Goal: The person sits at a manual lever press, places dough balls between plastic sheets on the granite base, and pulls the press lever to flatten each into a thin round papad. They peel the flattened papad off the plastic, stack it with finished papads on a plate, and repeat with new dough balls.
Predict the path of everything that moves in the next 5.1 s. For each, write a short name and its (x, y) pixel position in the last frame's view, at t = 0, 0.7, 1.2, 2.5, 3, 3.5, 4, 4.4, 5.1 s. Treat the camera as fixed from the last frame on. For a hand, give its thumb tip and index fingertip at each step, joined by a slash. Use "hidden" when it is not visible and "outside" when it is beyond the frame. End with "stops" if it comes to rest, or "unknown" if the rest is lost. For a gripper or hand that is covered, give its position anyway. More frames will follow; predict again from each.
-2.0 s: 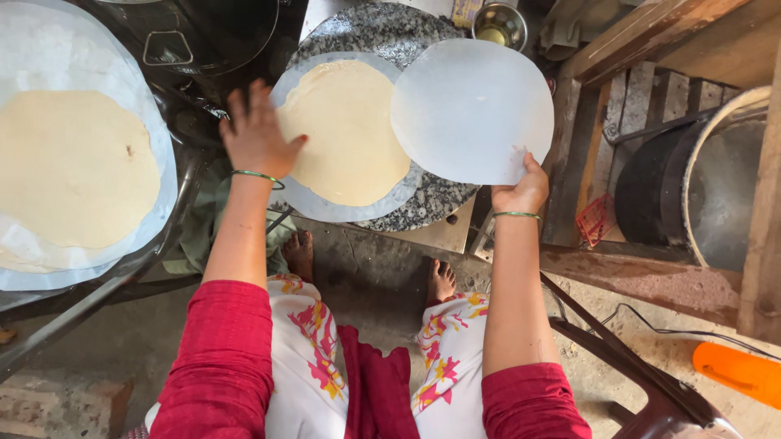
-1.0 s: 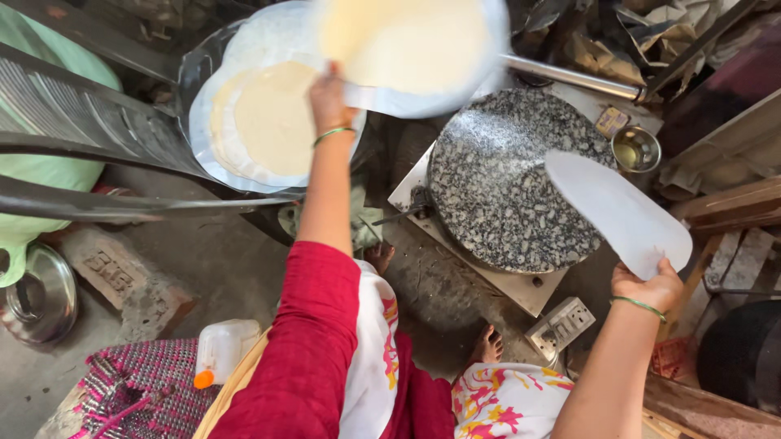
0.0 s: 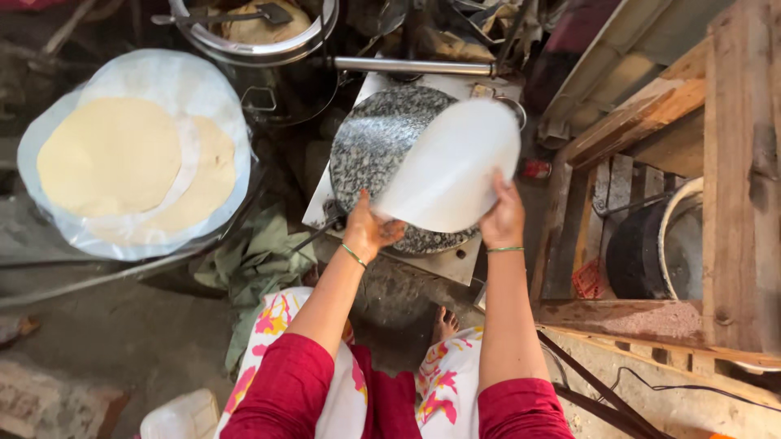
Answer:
round translucent plastic sheet: (451, 167) (419, 172) (415, 167) (421, 179) stops
left hand: (364, 189)/(391, 205) (363, 191)/(365, 190) (368, 193)/(366, 190) (385, 190)/(383, 188) (382, 225)/(385, 221) (370, 247)/(376, 243) (360, 243)/(367, 241) stops
right hand: (497, 176)/(489, 165) (470, 190)/(476, 185) (470, 201)/(477, 194) outside outside outside outside outside outside

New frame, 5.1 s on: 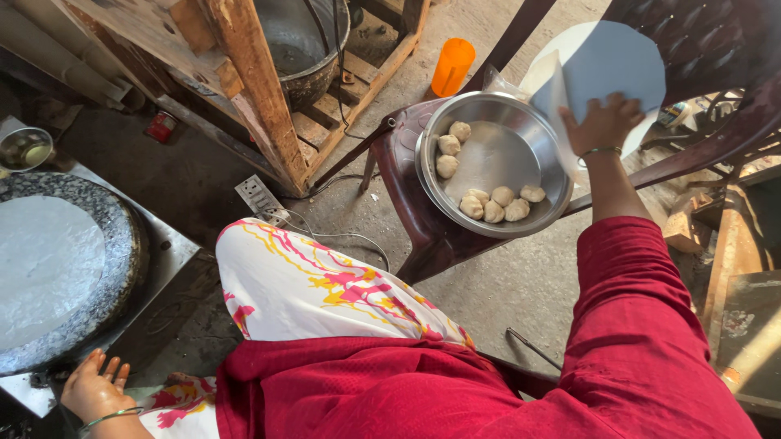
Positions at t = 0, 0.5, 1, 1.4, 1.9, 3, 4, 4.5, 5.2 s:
round translucent plastic sheet: (600, 85) (611, 71) (566, 110) (597, 96) (171, 141) outside outside outside outside
left hand: (87, 350)/(92, 343) (89, 355)/(93, 349) (94, 352)/(96, 346) (99, 347)/(97, 342) (203, 279)/(117, 262) (41, 341)/(52, 334) (19, 362)/(30, 351) (14, 362)/(23, 352) outside
right hand: (561, 111)/(592, 102) (554, 111)/(567, 119) (627, 64)/(632, 77) (633, 47)/(647, 48) (231, 119)/(242, 128) outside/(17, 148) (82, 265)/(54, 235) (75, 278)/(42, 258) (70, 175)/(92, 187)

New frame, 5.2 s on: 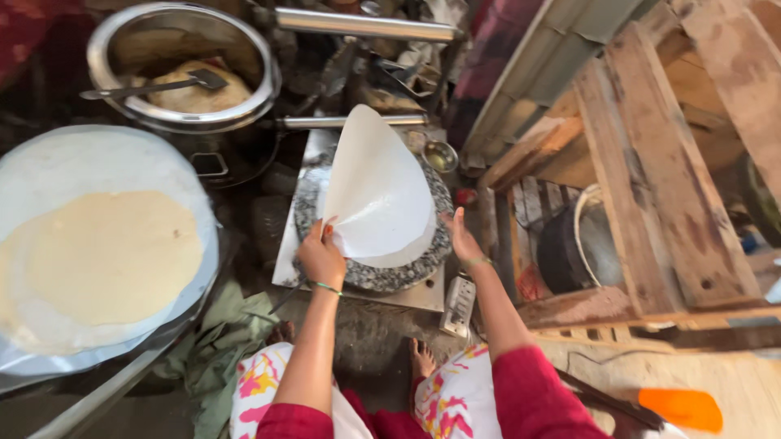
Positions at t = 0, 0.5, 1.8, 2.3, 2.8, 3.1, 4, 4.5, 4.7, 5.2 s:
round translucent plastic sheet: (376, 185) (405, 233) (359, 230) (324, 212) (285, 188) (296, 186) (300, 190) (305, 186) (304, 181) (349, 136)
piece of dough: hidden hidden outside outside (452, 253) (372, 209) (377, 210) stops
left hand: (328, 227)/(333, 217) (351, 248)/(361, 237) (336, 229)/(335, 231) (303, 233)/(308, 230) (288, 231)/(294, 229) (297, 235)/(300, 232) (298, 236)/(301, 234) (301, 231)/(307, 225) (302, 229)/(307, 227) (323, 213)/(327, 197)
right hand: (458, 209)/(440, 214) (363, 280)/(364, 245) outside outside (454, 259)/(443, 245) (351, 224)/(370, 193) (366, 214)/(387, 188) (343, 210)/(363, 186) (362, 205)/(358, 188) (459, 233)/(413, 242)

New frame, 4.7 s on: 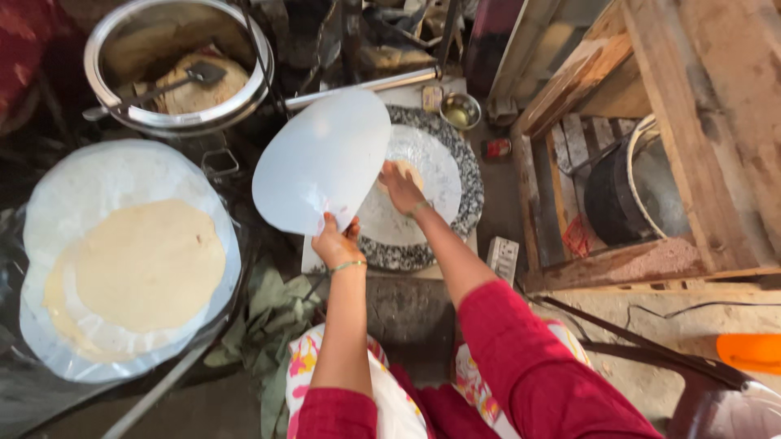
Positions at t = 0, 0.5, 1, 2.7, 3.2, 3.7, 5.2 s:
round translucent plastic sheet: (321, 162) (354, 109) (400, 184) stops
press frame with steel rollers: (360, 88) (360, 88) (360, 88) hidden hidden hidden (378, 172)
left hand: (327, 211)/(332, 208) (341, 195)/(342, 177) (374, 241)/(388, 208) unknown
right hand: (383, 178)/(378, 160) (488, 194)/(440, 209) (456, 217)/(433, 238) (417, 229)/(405, 249) (415, 225)/(401, 246) (448, 230)/(440, 234) (646, 336)/(647, 335)

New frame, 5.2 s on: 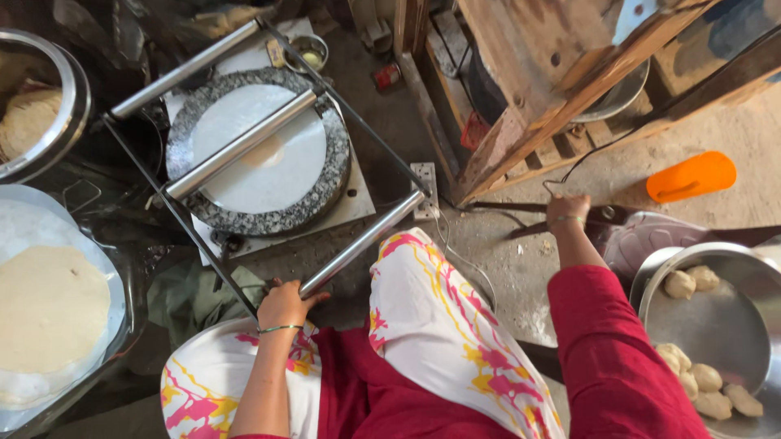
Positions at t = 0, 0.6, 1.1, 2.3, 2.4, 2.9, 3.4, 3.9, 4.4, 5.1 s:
dark metal lever: (549, 209) (486, 240) (468, 233) (476, 244) (476, 248) (475, 249) (474, 248) (518, 250) (544, 203) (538, 209)
left hand: (329, 295)/(300, 295) (330, 283)/(307, 284) (333, 277)/(313, 278) (330, 268)/(313, 264) (329, 270)/(311, 265) (324, 273)/(307, 271) (324, 273)/(306, 272) (327, 272)/(308, 271) (331, 271)/(311, 272) (333, 267)/(315, 268)
right hand: (553, 204)/(557, 202) (483, 247)/(482, 235) (456, 230)/(460, 229) (474, 252)/(474, 245) (475, 253)/(475, 248) (478, 255)/(478, 252) (474, 251)/(475, 248) (522, 254)/(523, 250) (556, 204)/(557, 205) (518, 234)/(524, 226)

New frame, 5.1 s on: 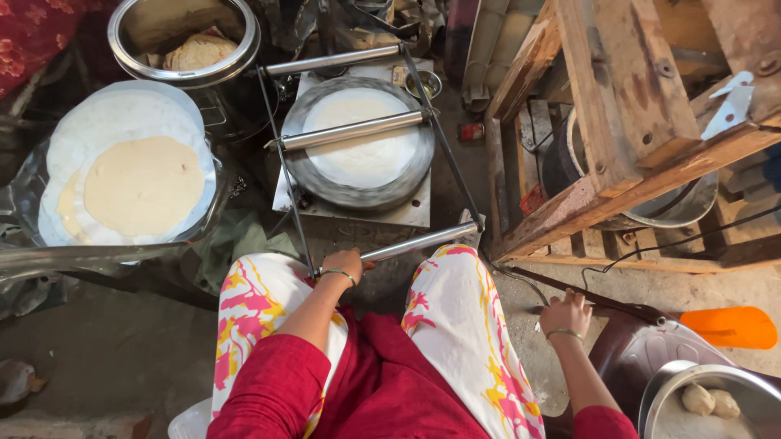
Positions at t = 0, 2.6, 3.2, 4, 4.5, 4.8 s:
round translucent plastic sheet: (360, 138) (353, 131) (254, 161) (258, 170) (257, 178) (269, 178)
press frame with steel rollers: (351, 130) (349, 41) hidden hidden hidden hidden
left hand: (375, 264)/(357, 259) (315, 48)/(284, 37) (223, 191)/(211, 189) (218, 191)/(219, 184) (212, 194)/(217, 191) (226, 197)/(229, 191)
right hand: (548, 305)/(555, 301) (356, 171)/(356, 162) (307, 203)/(311, 197) (352, 177)/(351, 173) (354, 179)/(351, 171) (350, 184)/(347, 168)

